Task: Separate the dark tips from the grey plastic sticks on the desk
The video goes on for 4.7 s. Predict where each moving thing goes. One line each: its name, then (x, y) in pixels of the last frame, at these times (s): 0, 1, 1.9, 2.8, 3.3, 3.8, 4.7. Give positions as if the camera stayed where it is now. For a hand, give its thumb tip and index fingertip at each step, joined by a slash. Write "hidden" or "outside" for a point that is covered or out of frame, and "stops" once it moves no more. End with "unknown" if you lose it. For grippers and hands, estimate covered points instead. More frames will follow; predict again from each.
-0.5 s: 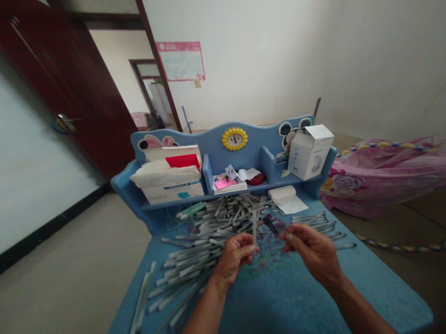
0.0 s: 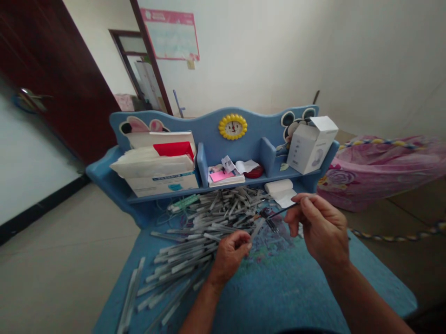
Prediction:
translucent grey plastic stick sleeve: (256, 233) (256, 239) (252, 245) (235, 231) (246, 237) (252, 239) (253, 243)
thin dark-tipped stick: (284, 210) (274, 221) (260, 236) (251, 221) (261, 226) (264, 230) (263, 232)
left hand: (250, 246)/(251, 243) (253, 249)/(254, 248) (257, 252)/(260, 251) (239, 238)/(241, 235) (249, 244)/(251, 244) (253, 249)/(254, 251) (254, 249)/(256, 248)
right hand: (303, 202)/(294, 202) (279, 217)/(271, 219) (260, 231)/(255, 234) (255, 224)/(254, 225) (263, 230)/(264, 225) (265, 234)/(266, 230) (266, 232)/(263, 236)

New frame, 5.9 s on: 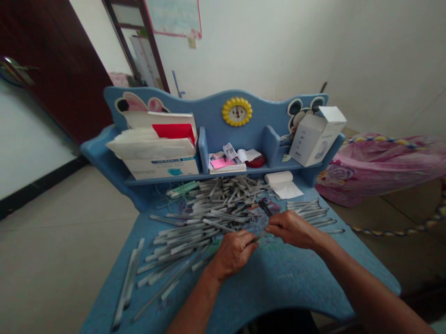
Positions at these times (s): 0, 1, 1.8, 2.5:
translucent grey plastic stick sleeve: (254, 238) (255, 238) (259, 236) (275, 246)
thin dark-tipped stick: (266, 231) (263, 231) (268, 233) (282, 245)
left hand: (256, 244)/(256, 250) (255, 243)/(256, 247) (254, 240)/(253, 244) (267, 247)/(267, 255)
right hand: (267, 228)/(278, 237) (266, 227)/(273, 236) (268, 224)/(276, 242) (285, 235)/(290, 251)

